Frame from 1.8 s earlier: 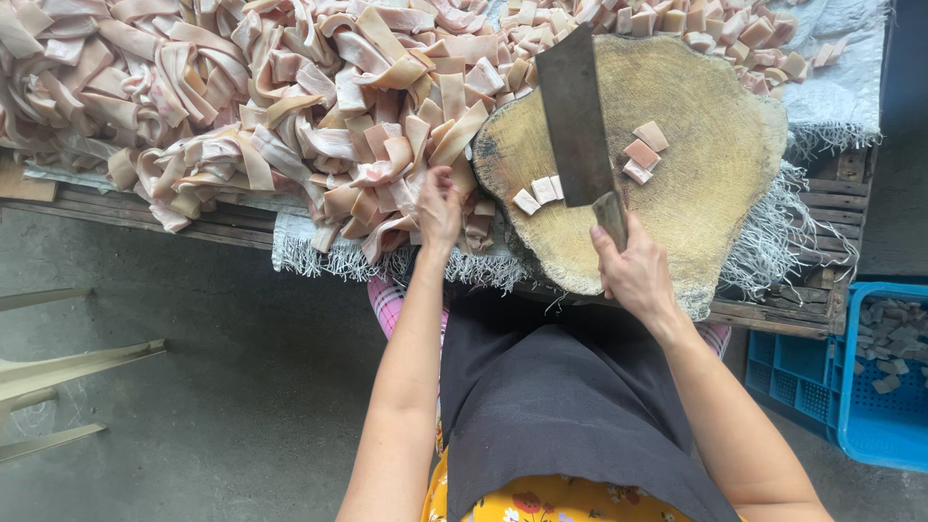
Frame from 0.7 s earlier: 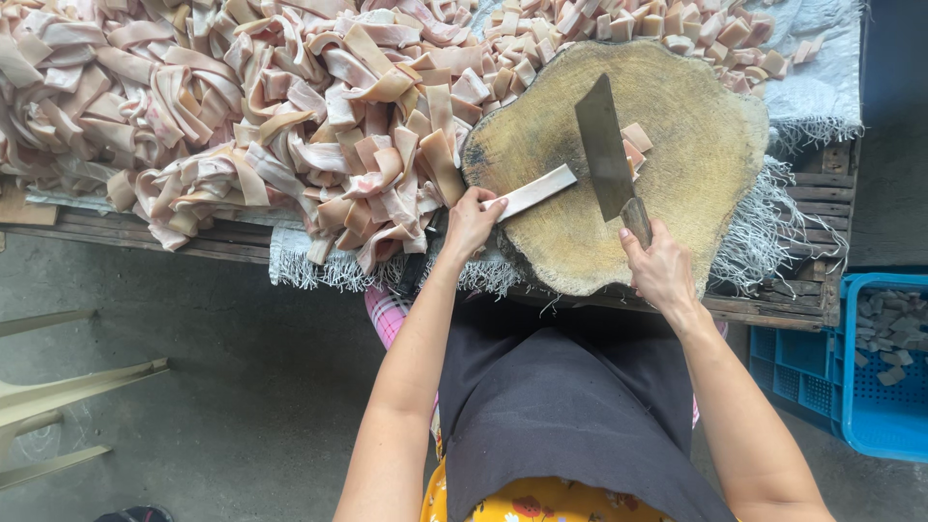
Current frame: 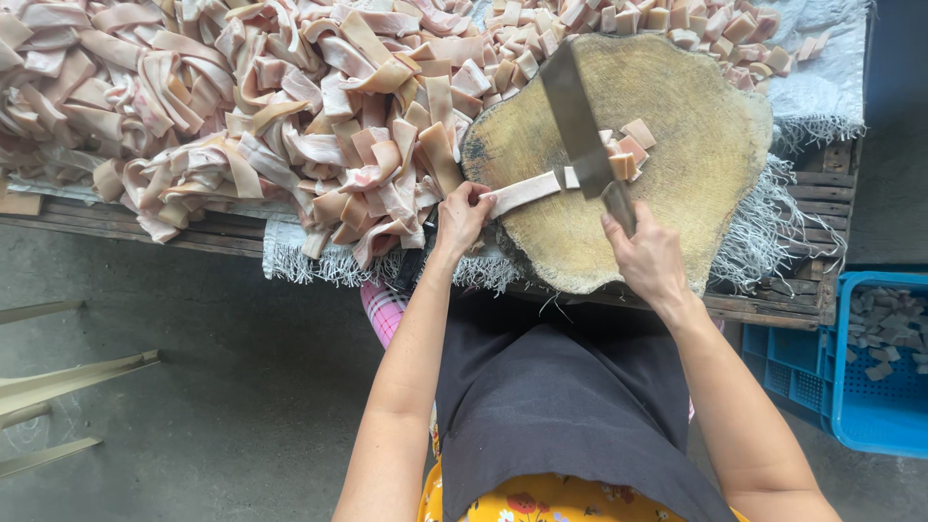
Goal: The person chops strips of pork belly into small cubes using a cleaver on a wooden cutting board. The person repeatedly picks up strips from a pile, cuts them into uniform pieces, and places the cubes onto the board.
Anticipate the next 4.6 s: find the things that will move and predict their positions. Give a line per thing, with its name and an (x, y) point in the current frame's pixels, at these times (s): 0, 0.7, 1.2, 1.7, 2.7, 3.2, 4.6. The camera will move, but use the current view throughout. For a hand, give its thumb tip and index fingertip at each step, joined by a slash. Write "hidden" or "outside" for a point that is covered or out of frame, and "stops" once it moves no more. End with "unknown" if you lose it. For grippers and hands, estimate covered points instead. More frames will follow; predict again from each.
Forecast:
metal cleaver: (579, 126) (581, 92) (549, 131) (525, 157) (603, 154) (597, 153) (562, 124)
short pork belly strip: (403, 139) (403, 139) (403, 139) (403, 139) (418, 152) (531, 189) (538, 191)
left hand: (494, 195)/(487, 191) (508, 195)/(505, 192) (511, 193)/(509, 187) (513, 197)/(507, 190) (422, 170)/(419, 170) (510, 194)/(501, 191) (520, 192)/(515, 187)
right hand: (604, 214)/(621, 211) (595, 209)/(612, 203) (579, 227)/(597, 226) (566, 235)/(582, 236) (616, 231)/(635, 241) (611, 235)/(625, 232) (590, 224)/(607, 220)

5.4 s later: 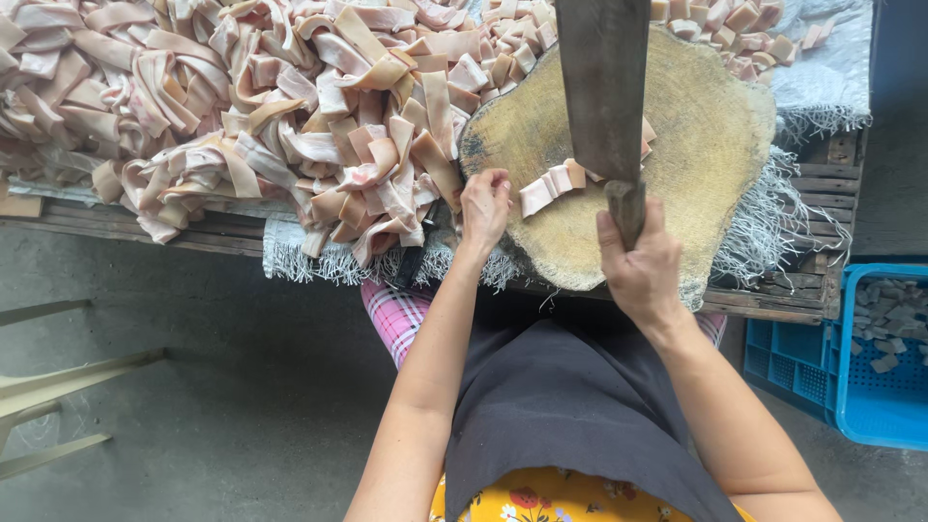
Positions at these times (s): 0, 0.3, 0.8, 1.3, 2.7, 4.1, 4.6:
metal cleaver: (605, 94) (525, 158) (540, 139) (527, 160) (601, 143) (545, 148) (539, 146)
tan pork belly strip: (438, 167) (438, 167) (438, 167) (438, 167) (524, 150) (533, 191) (534, 189)
left hand: (503, 183)/(503, 176) (522, 197)/(518, 186) (458, 189)/(452, 175) (536, 211)/(524, 195) (513, 186)/(511, 162) (507, 201)/(500, 191) (515, 199)/(509, 189)
right hand: (601, 219)/(620, 211) (559, 235)/(581, 231) (575, 241)/(592, 236) (560, 242)/(583, 236) (617, 226)/(640, 224) (571, 230)/(593, 224) (563, 227)/(586, 220)

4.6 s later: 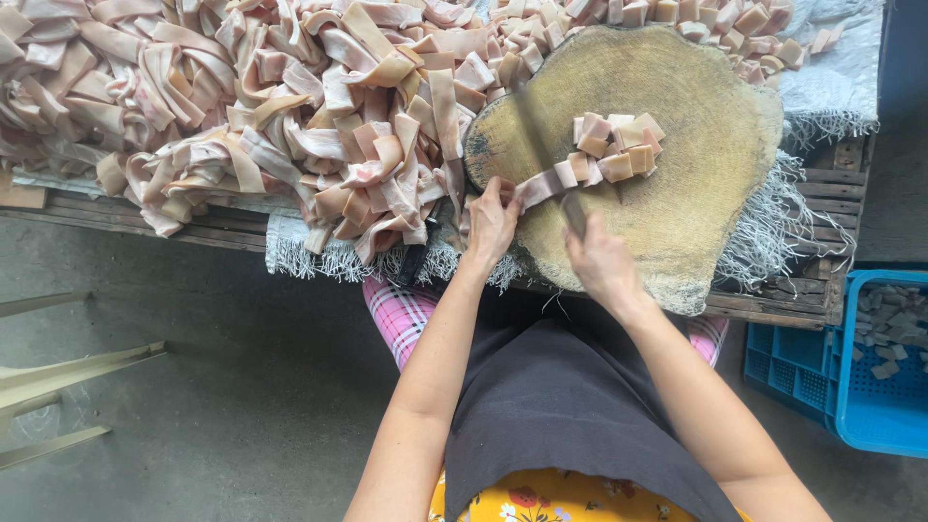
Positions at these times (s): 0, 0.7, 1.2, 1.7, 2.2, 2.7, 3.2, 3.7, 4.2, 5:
metal cleaver: (542, 145) (530, 155) (543, 129) (597, 163) (594, 161) (600, 91) (580, 91) (558, 128) (537, 156) (561, 116)
tan pork belly strip: (538, 188) (529, 199) (521, 199) hidden hidden hidden hidden hidden hidden hidden
long flat pork belly strip: (444, 115) (444, 115) (444, 115) (441, 110) (548, 185) (528, 189) (520, 191) stops
left hand: (518, 198)/(512, 188) (515, 191)/(510, 182) (437, 174)/(428, 161) (455, 140)/(424, 129) (536, 213)/(524, 170) (495, 198)/(490, 186) (497, 196)/(491, 189) (505, 192)/(500, 186) (509, 192)/(507, 186) (511, 196)/(506, 178)
right hand: (566, 227)/(589, 220) (560, 239)/(582, 230) (576, 240)/(591, 239) (622, 246)/(645, 235) (614, 242)/(633, 234) (607, 206)/(624, 197) (597, 202)/(612, 199) (583, 217)/(600, 207) (573, 236)/(588, 233) (577, 206)/(586, 213)

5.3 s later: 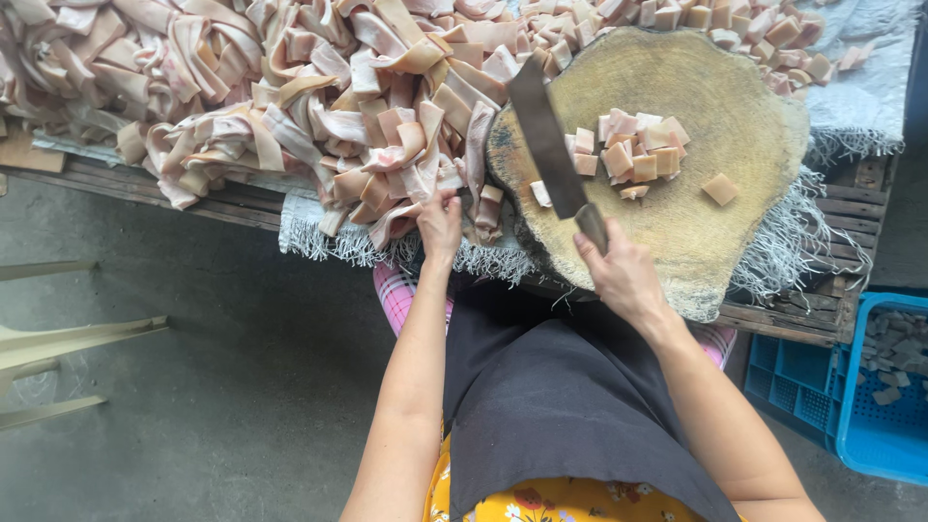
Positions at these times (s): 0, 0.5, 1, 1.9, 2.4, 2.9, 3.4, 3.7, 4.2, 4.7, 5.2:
metal cleaver: (548, 142) (621, 158) (631, 156) (581, 140) (570, 140) (614, 93) (656, 109) (589, 115) (636, 91) (618, 94) (564, 152)
long pink pork belly strip: (477, 145) (465, 152) (559, 126) (531, 192) (538, 192) (553, 187) (557, 187) (562, 185) (556, 187) (557, 187) (550, 192)
left hand: (454, 196)/(449, 189) (454, 168)/(461, 171) (521, 150)/(529, 141) (488, 203)/(486, 195) (505, 199)/(503, 192) (520, 195)/(515, 187) (532, 190)/(532, 181) (533, 188)/(528, 181) (538, 188)/(535, 183) (533, 180)/(531, 166) (545, 184)/(534, 182)
right hand: (577, 237)/(594, 231) (631, 235)/(651, 241) (635, 235)/(651, 241) (603, 218)/(620, 219) (590, 220)/(613, 216) (615, 205)/(632, 192) (656, 202)/(672, 205) (600, 213)/(624, 193) (628, 205)/(643, 195) (627, 212)/(645, 205) (593, 232)/(606, 235)

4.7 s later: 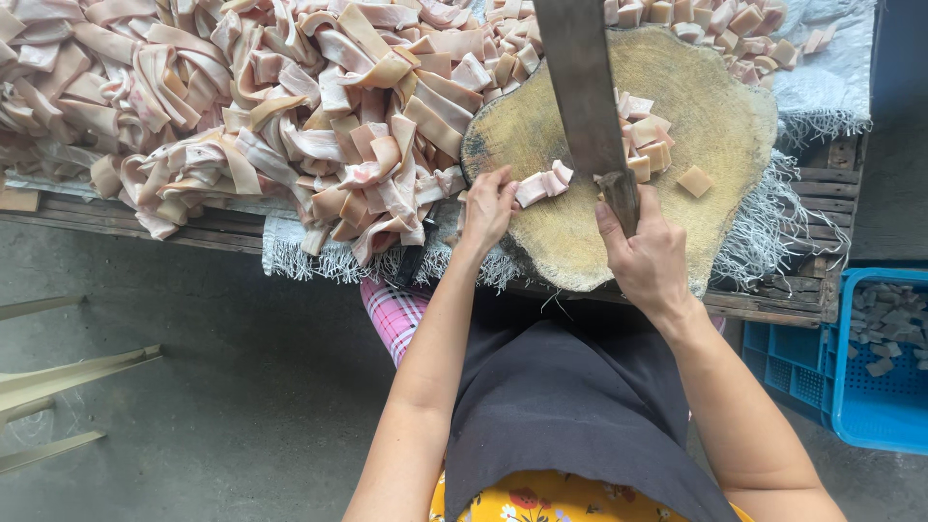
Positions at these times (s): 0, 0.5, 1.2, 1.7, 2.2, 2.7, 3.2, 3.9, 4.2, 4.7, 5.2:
metal cleaver: (583, 94) (538, 153) (537, 157) (614, 148) (598, 116) (576, 139) (548, 149) (544, 154) (574, 92) (567, 121) (553, 159)
whitish pork belly strip: hidden hidden (465, 205) (466, 185) (540, 175) (531, 183) (531, 188) (528, 187) (528, 184) (519, 187) hidden
left hand: (511, 182)/(509, 169) (524, 186)/(512, 184) (455, 209)/(456, 184) (464, 180)/(463, 169) (510, 185)/(503, 181) (506, 185)/(501, 181) (509, 183)/(506, 180) (511, 183)/(512, 178) (504, 180)/(503, 171) (481, 187)/(479, 175) (381, 234)/(377, 220)
right hand: (600, 210)/(618, 202) (572, 230)/(586, 233) (576, 236)/(592, 238) (624, 225)/(644, 232) (615, 212)/(630, 213) (601, 218)/(617, 218) (578, 230)/(599, 228) (577, 228)/(596, 231) (582, 208)/(596, 207) (585, 219)/(596, 222) (585, 236)/(605, 234)

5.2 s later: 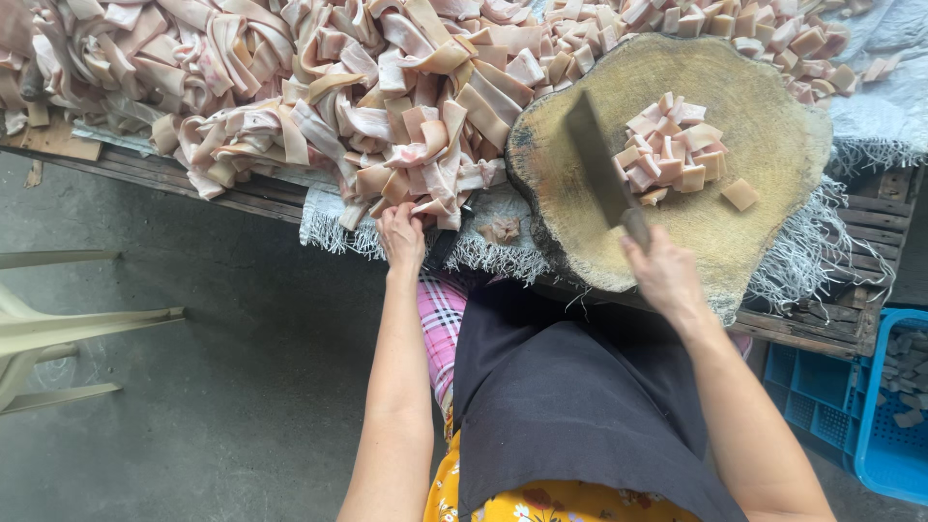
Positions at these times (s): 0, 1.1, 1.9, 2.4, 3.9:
metal cleaver: (599, 160) (662, 154) (620, 136) (606, 142) (653, 89)
streaky pink pork belly strip: (410, 212) (594, 178) (567, 182) (572, 183) (582, 182)
left hand: (416, 219)/(413, 205) (560, 182)/(549, 176) (534, 180)/(528, 175) (547, 179)/(543, 174) (561, 169)/(564, 163)
right hand: (624, 239)/(643, 240) (666, 236)/(685, 246) (642, 215)/(658, 211) (622, 223)/(646, 218) (651, 210)/(665, 210)

